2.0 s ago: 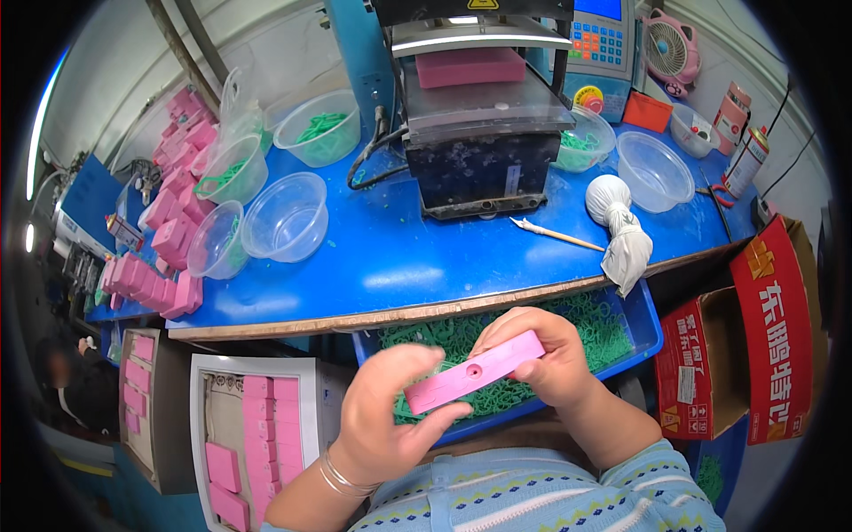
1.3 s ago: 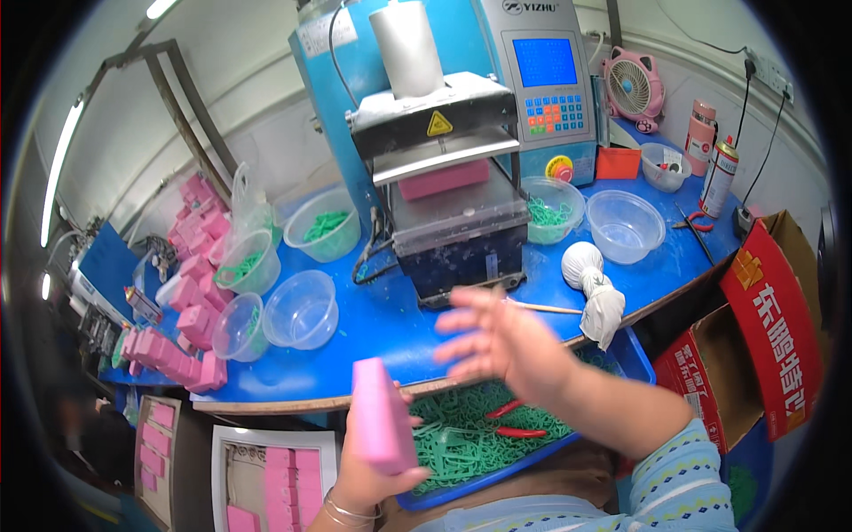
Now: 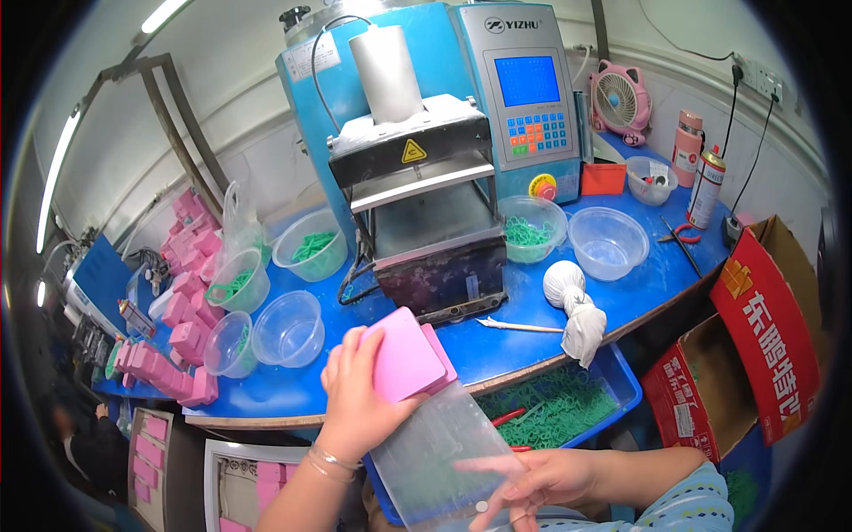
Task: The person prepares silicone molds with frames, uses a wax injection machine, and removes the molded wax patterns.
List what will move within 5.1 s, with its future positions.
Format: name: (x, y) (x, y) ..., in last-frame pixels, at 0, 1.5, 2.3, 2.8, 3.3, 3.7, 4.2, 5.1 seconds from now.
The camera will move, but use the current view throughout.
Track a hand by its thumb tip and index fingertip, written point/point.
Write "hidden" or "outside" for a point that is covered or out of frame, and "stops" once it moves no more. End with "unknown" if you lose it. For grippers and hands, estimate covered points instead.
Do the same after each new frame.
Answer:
pink silicone mold: (403, 354) (441, 282) (430, 220) stops
pink silicone mold: (441, 356) (405, 367) (424, 359) (424, 361) (427, 363) (313, 461) (236, 472) (237, 473)
pink silicone mold: (234, 525) (234, 525) (234, 525) (234, 525) (234, 525) (234, 525) (234, 525) (214, 521)
clear acrylic plate: (446, 459) (472, 367) (434, 233) (435, 243) (427, 242) (441, 231) stops
left hand: (422, 404)/(385, 337) (430, 394)/(385, 342) (440, 393)/(405, 331) (432, 396)/(400, 328) (428, 397)/(404, 332) (353, 472)/(314, 448) (240, 469)/(227, 477) (218, 526)/(209, 528)
right hand: (508, 492)/(462, 470) (573, 364)/(497, 336) (506, 215)/(483, 256) (487, 219)/(471, 267) (463, 214)/(463, 250) (492, 200)/(499, 240) (497, 199)/(500, 235) (525, 245)/(529, 293)

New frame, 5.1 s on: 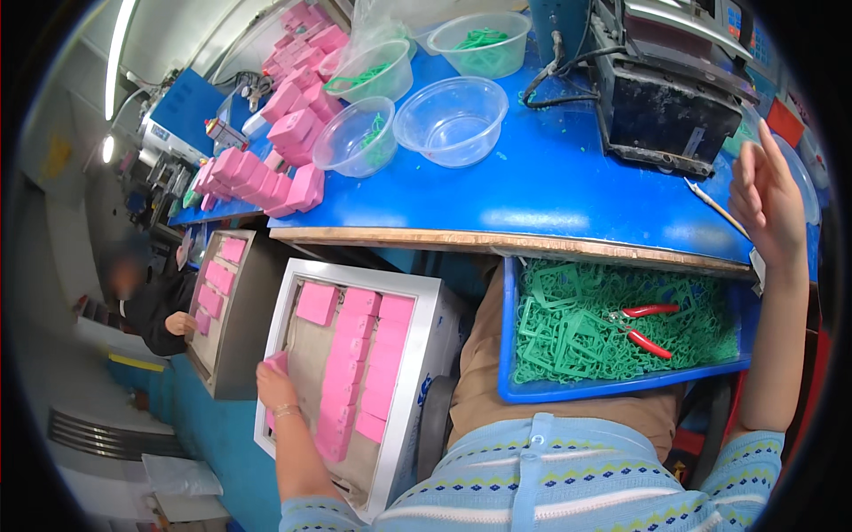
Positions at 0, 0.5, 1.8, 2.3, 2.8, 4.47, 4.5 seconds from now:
pink silicone mold: (276, 364) (344, 365) (705, 321) (699, 306) (703, 262) (617, 237) (617, 238)
green wax frame pattern: hidden hidden hidden (607, 323) (567, 258) (573, 220) (572, 221)
left hand: (277, 363)/(266, 365) (320, 308)/(354, 308) (592, 384)/(584, 251) (616, 391)/(577, 267) (513, 261)/(537, 259) (572, 171)/(562, 198) (571, 169)/(561, 198)
right hand: (756, 130)/(753, 181) (592, 334)/(580, 262) (634, 370)/(593, 239) (606, 359)/(623, 230) (681, 265)/(622, 217) (604, 254)/(608, 224) (604, 254)/(609, 230)

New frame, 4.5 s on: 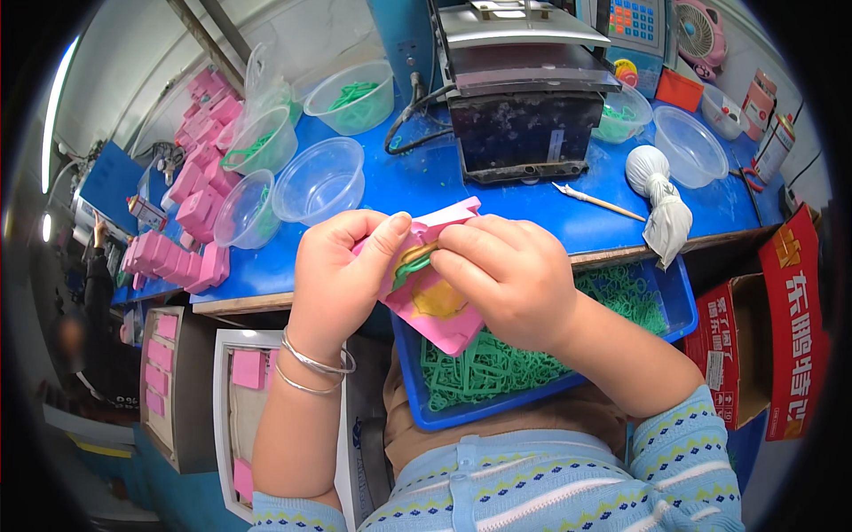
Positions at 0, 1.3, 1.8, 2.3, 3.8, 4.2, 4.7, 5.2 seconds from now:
pink silicone mold: (434, 279) (455, 250) (455, 256) (455, 260) (493, 340) (469, 329) (487, 344) (484, 316)
green wax frame pattern: (415, 265) (515, 264) (245, 142) hidden hidden hidden hidden hidden
left hand: (404, 218)/(405, 245) (488, 319)/(471, 251) (231, 154)/(245, 151) (456, 360)/(444, 287) (463, 372)/(464, 325) (445, 355)/(421, 318) (453, 396)/(448, 341) (475, 374)/(441, 277)
right hand: (456, 288)/(453, 265) (559, 295)/(570, 284) (492, 310)/(513, 245) (501, 307)/(503, 252) (549, 320)/(518, 301) (492, 348)/(504, 288) (540, 350)/(484, 331) (537, 249)/(484, 265)

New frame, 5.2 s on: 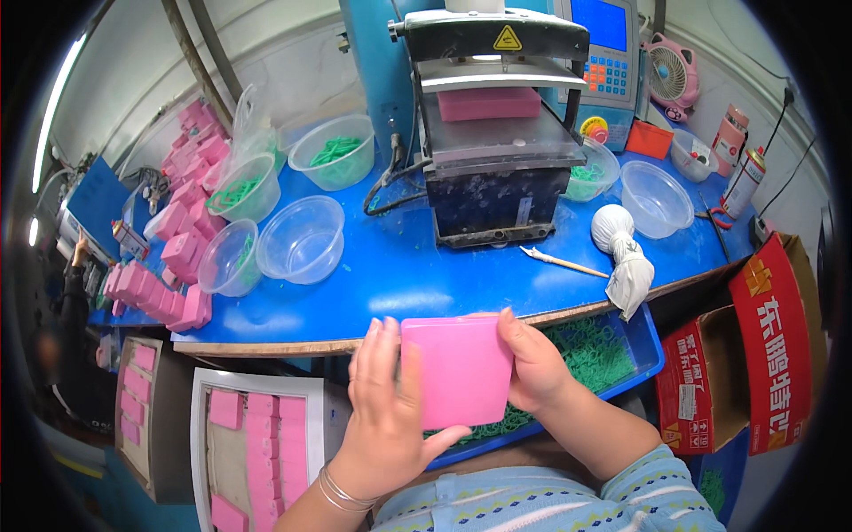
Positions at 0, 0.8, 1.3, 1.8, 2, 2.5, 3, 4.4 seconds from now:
pink silicone mold: (489, 104) (505, 124) (505, 304) (448, 297) (448, 297) (448, 297) (448, 297) (460, 291)
pink silicone mold: (455, 370) (348, 368) (454, 316) (413, 268) (489, 351) (515, 445) (482, 415) (493, 118)
clear acrylic plate: (503, 144) (517, 194) (512, 389) (494, 430) (533, 377) (478, 386) (474, 363) (499, 147)
left hand: (448, 422)/(416, 338) (311, 422)/(387, 343) (460, 393)/(406, 254) (437, 329)/(382, 246) (482, 432)/(471, 325) (476, 475)/(480, 456) (472, 460)/(483, 443) (468, 331)/(436, 255)
right hand: (505, 309)/(456, 323) (599, 214)/(547, 236) (539, 393)/(488, 384) (569, 466)/(502, 438) (536, 449)/(493, 412) (516, 466)/(485, 454) (515, 459)/(483, 442) (576, 139)/(548, 176)

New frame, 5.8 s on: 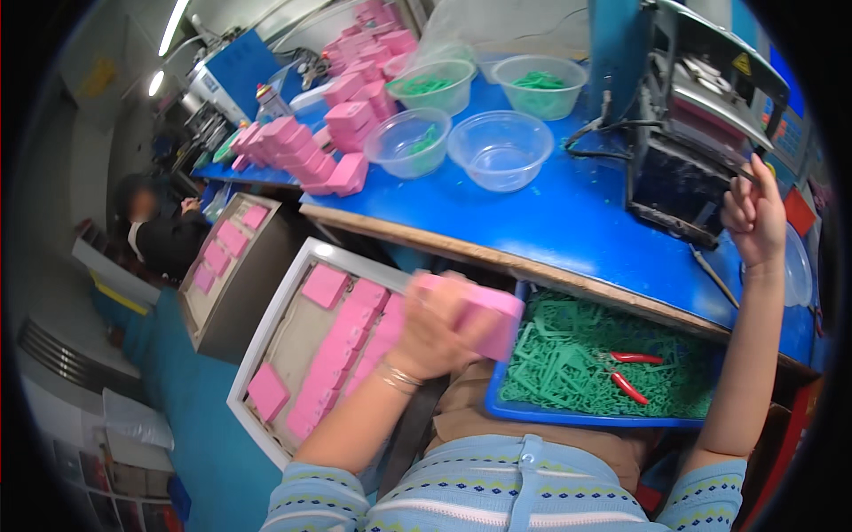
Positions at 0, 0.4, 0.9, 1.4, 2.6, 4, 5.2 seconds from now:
pink silicone mold: (469, 317) (283, 335) (300, 319) stops
pink silicone mold: (268, 391) (268, 391) (267, 385) (276, 355) (688, 345) (633, 249) (620, 249)
green wax frame pattern: hidden hidden hidden hidden (624, 359) (609, 275) (584, 396)
left hand: (483, 341)/(489, 303) (278, 312)/(287, 321) (282, 369)/(246, 364) (286, 346)/(244, 334) (618, 399)/(598, 290) (590, 181)/(582, 194) (574, 349)/(579, 372)
right hand: (753, 155)/(750, 192) (754, 156)/(748, 186) (756, 157)/(750, 189) (738, 254)/(698, 282) (642, 360)/(650, 271) (622, 316)/(628, 297) (609, 404)/(620, 420)

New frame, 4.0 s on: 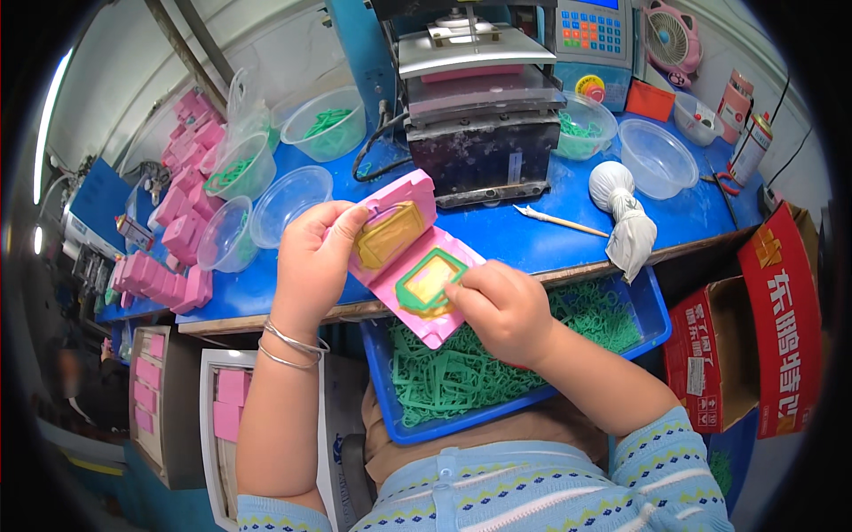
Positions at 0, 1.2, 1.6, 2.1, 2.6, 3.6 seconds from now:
green wax frame pattern: (430, 282) (443, 408) (443, 410) (442, 404) (453, 378) (444, 393)
left hand: (361, 210)/(367, 223) (405, 373)/(429, 388) (399, 370)/(425, 387) (393, 371)/(429, 379) (408, 388)/(431, 382) (407, 379)/(431, 380)
right hand: (465, 312)/(458, 294) (473, 407)/(504, 412) (472, 400)/(496, 410) (470, 395)/(493, 411) (486, 369)/(493, 395) (485, 381)/(500, 403)

